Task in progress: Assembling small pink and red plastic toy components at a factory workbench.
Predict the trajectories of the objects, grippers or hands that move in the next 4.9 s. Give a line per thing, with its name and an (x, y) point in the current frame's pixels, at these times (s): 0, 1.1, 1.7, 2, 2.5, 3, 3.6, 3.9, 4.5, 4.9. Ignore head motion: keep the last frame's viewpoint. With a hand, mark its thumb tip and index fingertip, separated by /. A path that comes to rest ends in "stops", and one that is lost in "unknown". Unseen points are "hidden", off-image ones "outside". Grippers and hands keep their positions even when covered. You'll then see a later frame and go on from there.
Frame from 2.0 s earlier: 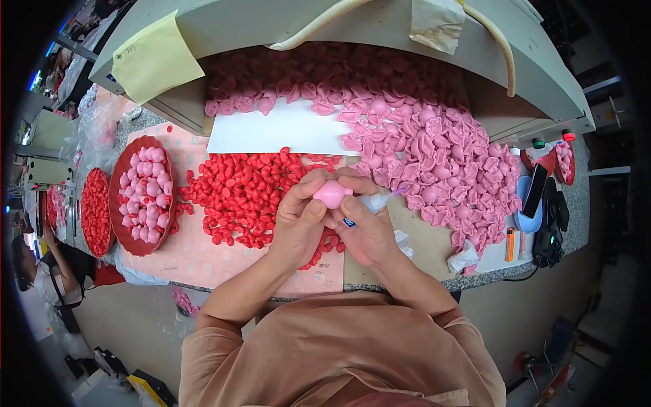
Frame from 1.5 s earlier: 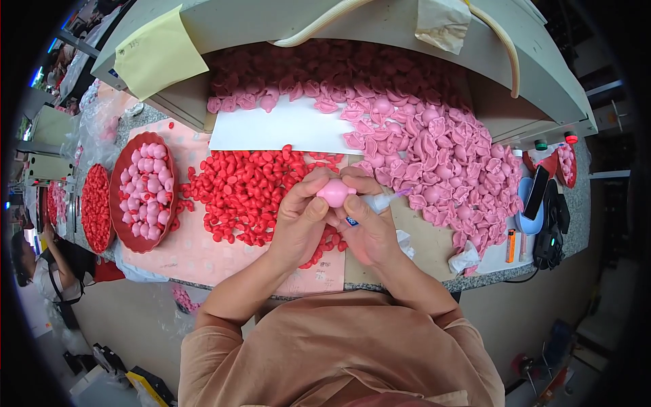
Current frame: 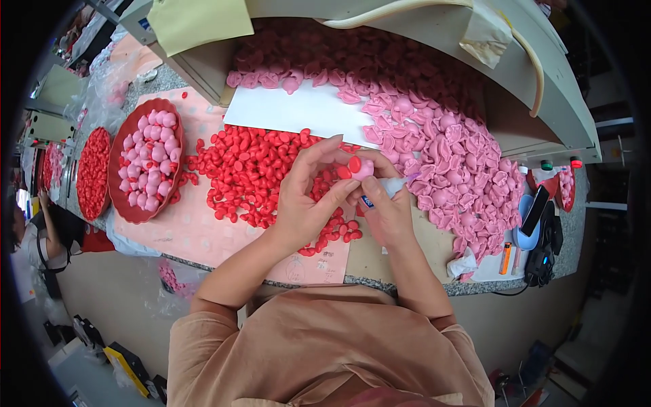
pink toy figure with red feet: (357, 168) (352, 168) (349, 175) stops
left hand: (351, 185)/(339, 139) (333, 167)/(344, 154) (336, 178)/(342, 167) (334, 181)/(339, 172) (335, 182)/(340, 172) (336, 183)/(339, 175) (337, 182)/(339, 174) (337, 179)/(342, 170) (337, 171)/(341, 162) (337, 173)/(340, 166)
right hand: (367, 179)/(356, 155) (364, 173)/(356, 156) (358, 183)/(351, 168) (359, 185)/(350, 173) (358, 188)/(350, 175) (358, 187)/(350, 174) (357, 186)/(351, 175) (356, 185)/(351, 169) (359, 176)/(351, 160) (358, 178)/(350, 162)

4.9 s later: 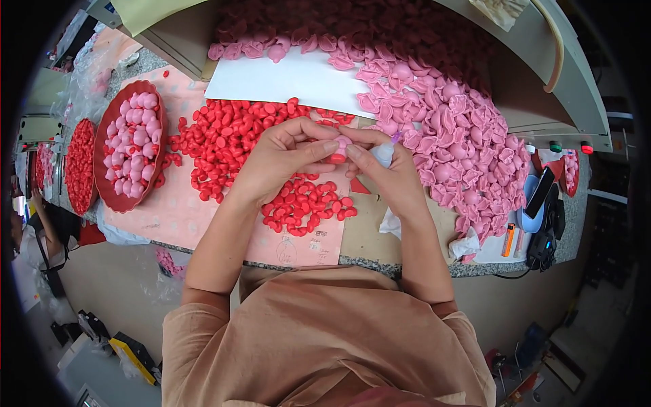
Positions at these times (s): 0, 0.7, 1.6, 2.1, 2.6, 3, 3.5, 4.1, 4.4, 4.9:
right hand: (352, 150)/(343, 132) (352, 149)/(343, 137) (351, 150)/(342, 138) (351, 149)/(341, 139) (353, 146)/(342, 125) (358, 145)/(353, 117) (358, 148)/(343, 136) (355, 158)/(348, 148) stops

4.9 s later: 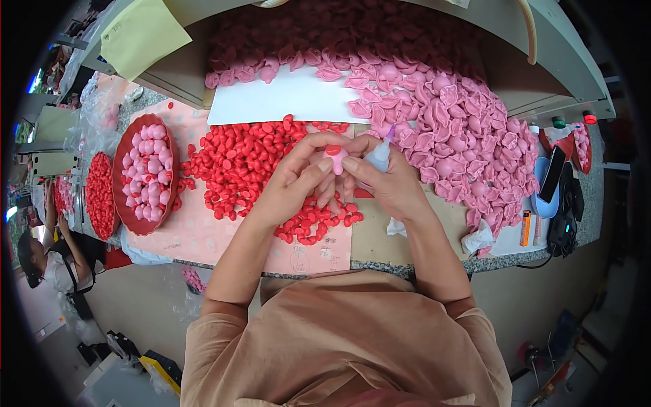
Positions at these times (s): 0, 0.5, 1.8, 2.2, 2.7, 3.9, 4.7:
pink toy figure with red feet: (335, 158) (335, 157) (335, 148) (318, 139) (342, 159) (345, 169) (339, 156)
small glue bottle with purple tip: (377, 159) (378, 158) (380, 166) (423, 188) (410, 181) (411, 144) (416, 140)
small crumpled white tissue: (397, 228) (397, 228) (397, 228) (397, 228) (372, 177) (379, 144) (385, 141)
left hand: (326, 163)/(343, 142) (327, 162)/(344, 141) (332, 158)/(327, 133) (322, 154)/(316, 121) (345, 176)/(343, 142) (345, 185)/(342, 149) (346, 169)/(347, 136)
right hand: (348, 162)/(345, 159) (349, 162)/(344, 159) (347, 162)/(344, 134) (393, 191)/(393, 174) (379, 169)/(378, 155) (383, 129)/(378, 128) (391, 127)/(387, 125)

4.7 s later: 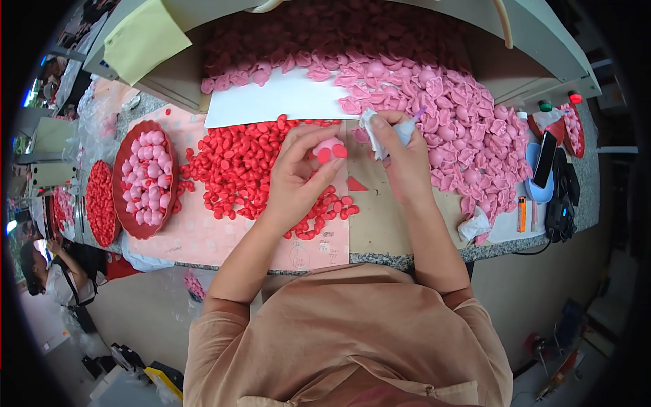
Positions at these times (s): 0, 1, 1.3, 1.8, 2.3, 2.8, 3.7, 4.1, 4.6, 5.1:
pink toy figure with red feet: (330, 151) (336, 150) (338, 153) (341, 159) (337, 158) (335, 169) (337, 170) (337, 168) (338, 151) (336, 157)
small glue bottle with purple tip: (404, 131) (395, 147) (381, 156) (386, 153) (370, 151) (366, 155) (366, 156) (366, 155) (377, 150) (375, 152)
small crumpled white tissue: (373, 133) (360, 149) (357, 171) (380, 201) stops
left hand: (338, 163)/(337, 131) (336, 167)/(332, 131) (345, 180)/(346, 141) (336, 169)/(342, 145) (327, 158)/(338, 140) (326, 164)/(347, 151) (327, 166)/(350, 151) (330, 162)/(350, 149) (328, 152)/(336, 133) (327, 161)/(338, 144)
right hand: (379, 120)/(375, 119) (363, 139)/(361, 134) (354, 166)/(357, 161) (358, 162)/(352, 155) (347, 154)/(343, 151) (343, 164)/(343, 156) (342, 165)/(344, 156) (343, 162)/(342, 156) (354, 152)/(344, 148) (351, 158)/(343, 154)

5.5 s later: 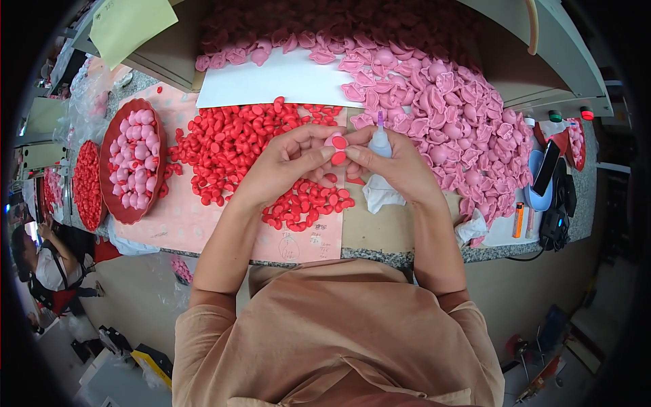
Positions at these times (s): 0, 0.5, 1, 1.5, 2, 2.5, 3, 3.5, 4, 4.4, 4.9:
pink toy figure with red feet: (338, 148) (338, 146) (335, 134) (338, 131) (281, 126) (141, 175) hidden hidden hidden hidden hidden
small glue bottle with purple tip: (379, 144) (379, 143) (380, 138) (383, 137) (379, 150) (380, 154) (418, 174) (404, 203) (477, 243) (509, 259) (388, 223)
larger crumpled white tissue: (471, 228) (471, 228) (471, 228) (471, 228) (471, 228) (471, 228) (471, 228) (471, 228) (435, 217) (397, 206) (339, 190)
left hand: (329, 150)/(340, 135) (329, 146)/(341, 136) (323, 133)/(345, 125) (330, 136)/(344, 124) (295, 133)/(291, 122) (149, 164)/(118, 153) (162, 172)/(146, 159) (316, 210)/(321, 194) (380, 215)/(407, 195) (466, 237)/(472, 226) (318, 184)/(333, 170)
right hand: (351, 150)/(344, 147) (352, 148)/(345, 149) (354, 135)/(347, 136) (355, 137)/(349, 134) (359, 137)/(347, 136) (361, 139)/(356, 126) (398, 158)/(397, 145) (387, 197)/(391, 187) (458, 227)/(461, 223) (496, 241)/(510, 235) (369, 234)/(374, 213)

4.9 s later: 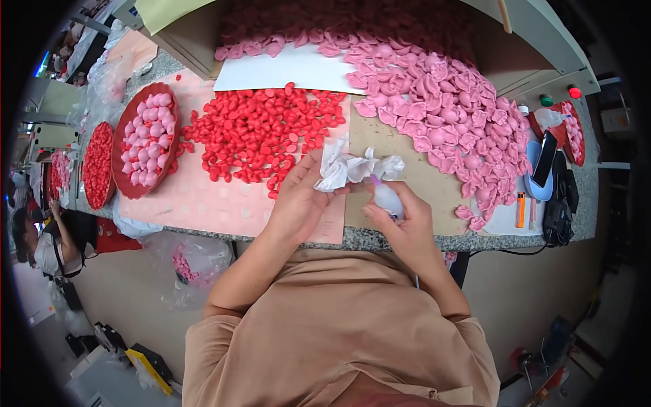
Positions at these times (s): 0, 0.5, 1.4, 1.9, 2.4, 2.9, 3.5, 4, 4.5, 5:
small glue bottle with purple tip: (388, 199) (363, 203) (414, 177) (412, 188) (407, 192) (415, 185) (426, 187) (426, 187) hidden hidden
larger crumpled white tissue: (341, 167) (342, 166) (390, 194) (399, 198) hidden hidden (390, 188) stops
red tray of pink toys: (574, 132) (574, 132) (574, 132) (578, 135) (567, 137) (621, 176) hidden (55, 121) (114, 44) (171, 36)
left hand: (321, 158)/(335, 148) (328, 169)/(334, 160) (378, 195)/(395, 176) (405, 198)/(415, 181) (404, 199)/(410, 182) (411, 198)/(421, 171) (350, 286)/(378, 81) unknown
right hand: (369, 209)/(374, 190) (347, 212)/(348, 197) (404, 189)/(417, 170) (579, 159)/(571, 152) (561, 150)/(559, 143) (612, 200)/(613, 194) unknown

